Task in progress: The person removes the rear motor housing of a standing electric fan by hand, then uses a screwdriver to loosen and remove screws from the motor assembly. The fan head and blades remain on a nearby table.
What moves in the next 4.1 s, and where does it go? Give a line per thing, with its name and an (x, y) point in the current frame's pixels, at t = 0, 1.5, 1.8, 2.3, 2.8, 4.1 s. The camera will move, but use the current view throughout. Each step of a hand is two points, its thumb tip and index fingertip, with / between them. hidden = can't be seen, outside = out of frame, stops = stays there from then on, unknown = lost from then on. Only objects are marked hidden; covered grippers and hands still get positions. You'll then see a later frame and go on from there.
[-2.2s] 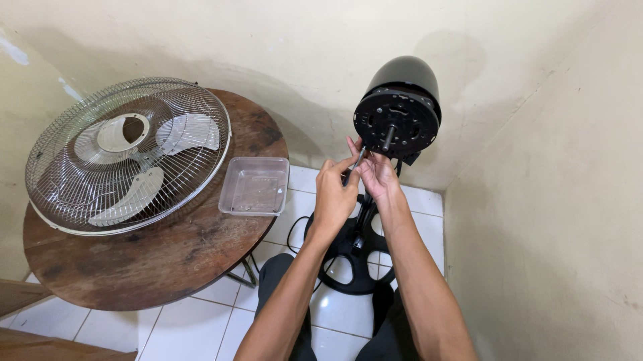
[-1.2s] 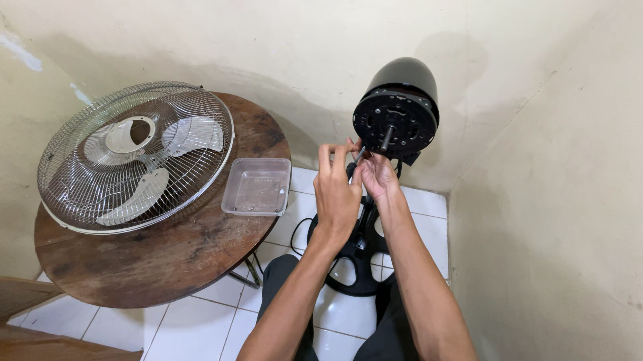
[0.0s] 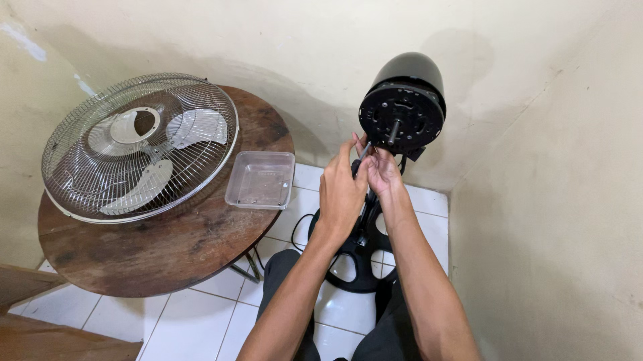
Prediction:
left hand: (366, 162)/(353, 144) (361, 166)/(366, 144) (356, 156)/(349, 137) (362, 163)/(351, 137) (370, 165)/(371, 146) (366, 153)/(364, 136)

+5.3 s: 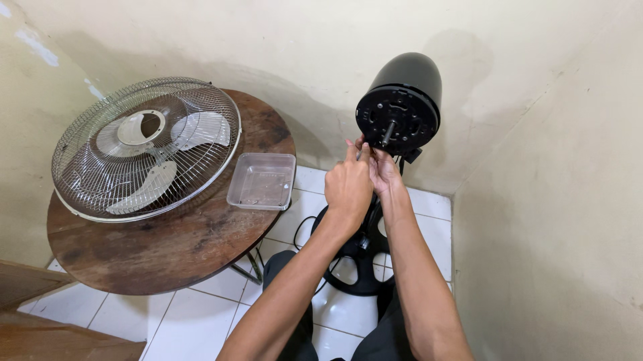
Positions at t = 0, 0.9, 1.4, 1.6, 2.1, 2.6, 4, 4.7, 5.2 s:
black-handled screwdriver: (359, 154) (252, 177) (235, 191) (235, 194) (235, 196) (238, 192) (290, 180) (381, 175) (359, 158)
left hand: (364, 167)/(365, 141) (257, 181)/(251, 156) (241, 194)/(234, 191) (240, 193)/(235, 195) (239, 194)/(234, 196) (240, 195)/(235, 195) (306, 185)/(302, 169) (397, 175)/(395, 169) (378, 155)/(377, 151)
right hand: (370, 141)/(365, 140) (296, 182)/(298, 170) (290, 187)/(283, 172) (270, 197)/(265, 187) (267, 202)/(265, 201) (266, 202)/(267, 202) (338, 169)/(331, 171) (426, 170)/(412, 166) (418, 151)/(414, 145)

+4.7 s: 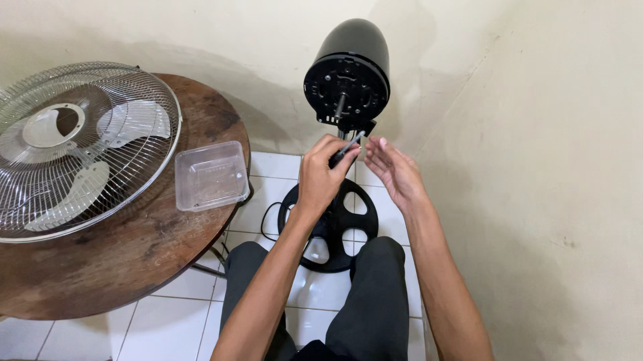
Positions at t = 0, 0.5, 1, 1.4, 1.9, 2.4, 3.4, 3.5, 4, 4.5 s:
black-handled screwdriver: (341, 153) (317, 138) (324, 137) (321, 137) (317, 140) (311, 138) (230, 169) (234, 170) (225, 171) (223, 171)
clear plastic container: (212, 176) (212, 176) (212, 176) (212, 176) (212, 176) (212, 176) (223, 157) (225, 159) (219, 165) (205, 175)
left hand: (357, 152)/(354, 146) (335, 133)/(334, 129) (346, 138)/(343, 131) (342, 136)/(339, 130) (341, 138)/(337, 131) (329, 137)/(328, 132) (223, 174)/(225, 170) (224, 175)/(227, 170) (221, 175)/(218, 172) (226, 178)/(221, 168)
right hand: (384, 144)/(370, 142) (374, 126)/(370, 120) (364, 127)/(361, 122) (363, 127)/(364, 121) (354, 125)/(369, 121) (353, 130)/(372, 130) (246, 176)/(239, 159) (251, 170)/(244, 154) (249, 178)/(250, 158) (240, 197)/(233, 179)

